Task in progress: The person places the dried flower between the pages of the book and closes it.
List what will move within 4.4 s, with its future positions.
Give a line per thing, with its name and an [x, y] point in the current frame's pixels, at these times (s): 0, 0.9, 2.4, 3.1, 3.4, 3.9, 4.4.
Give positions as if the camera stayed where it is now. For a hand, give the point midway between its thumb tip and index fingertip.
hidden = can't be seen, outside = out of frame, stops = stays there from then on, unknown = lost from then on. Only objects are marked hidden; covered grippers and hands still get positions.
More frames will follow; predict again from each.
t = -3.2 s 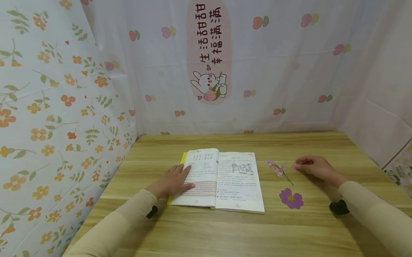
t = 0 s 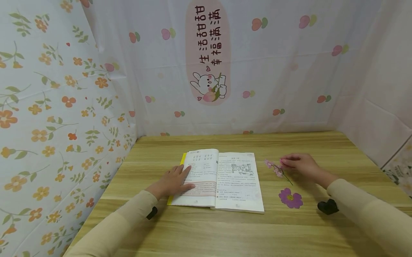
small pink dried flower: [283, 162] [240, 167] [222, 174] stops
right hand: [285, 160] [241, 163] [224, 170] [241, 157] [244, 156] stops

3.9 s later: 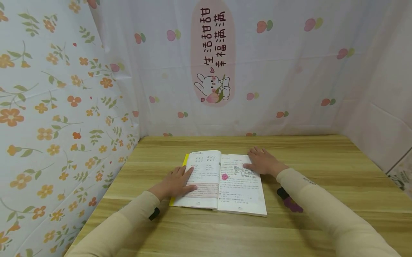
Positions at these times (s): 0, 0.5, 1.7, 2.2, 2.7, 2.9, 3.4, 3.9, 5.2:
right hand: [248, 159] [248, 159] [250, 161] [235, 165] [215, 182] [212, 184] [208, 191] [207, 195] [206, 196]

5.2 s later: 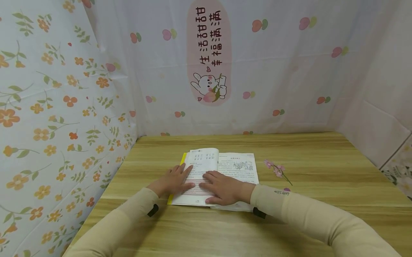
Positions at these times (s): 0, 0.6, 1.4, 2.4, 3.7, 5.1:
pink dried flower sprig with stem: [278, 171] [278, 171] hidden [276, 169] [277, 168] [264, 164]
right hand: [204, 194] [211, 186] [252, 166] [283, 165] [282, 169] [268, 161]

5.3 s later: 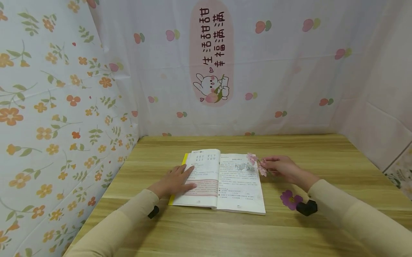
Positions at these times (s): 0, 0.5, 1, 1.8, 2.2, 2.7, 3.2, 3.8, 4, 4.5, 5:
pink dried flower sprig with stem: [259, 165] [243, 168] [234, 172] [228, 174] stops
right hand: [264, 162] [246, 165] [238, 168] [232, 172] [230, 173] [234, 171] [244, 162] [247, 159] stops

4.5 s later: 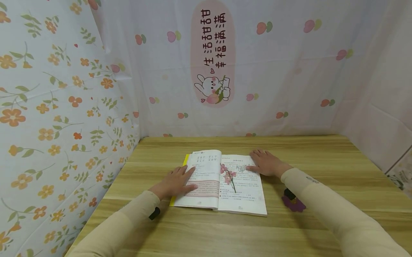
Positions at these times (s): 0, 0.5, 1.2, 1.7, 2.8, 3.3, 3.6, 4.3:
right hand: [251, 161] [250, 160] [253, 154] [257, 150] [217, 178] [209, 190] [209, 191] [207, 195]

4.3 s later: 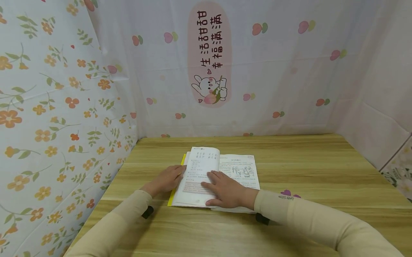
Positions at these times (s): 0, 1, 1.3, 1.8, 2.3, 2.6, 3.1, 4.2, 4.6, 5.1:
large purple dried flower: [290, 195] [290, 195] [290, 195] [290, 195] [290, 195] [290, 195] [290, 195] [289, 196] [289, 197] [281, 185]
left hand: [186, 171] [194, 175] stops
right hand: [205, 195] [203, 197] [203, 198] [207, 192] [232, 180] [252, 177] [283, 181] [290, 192] [290, 192] [287, 182]

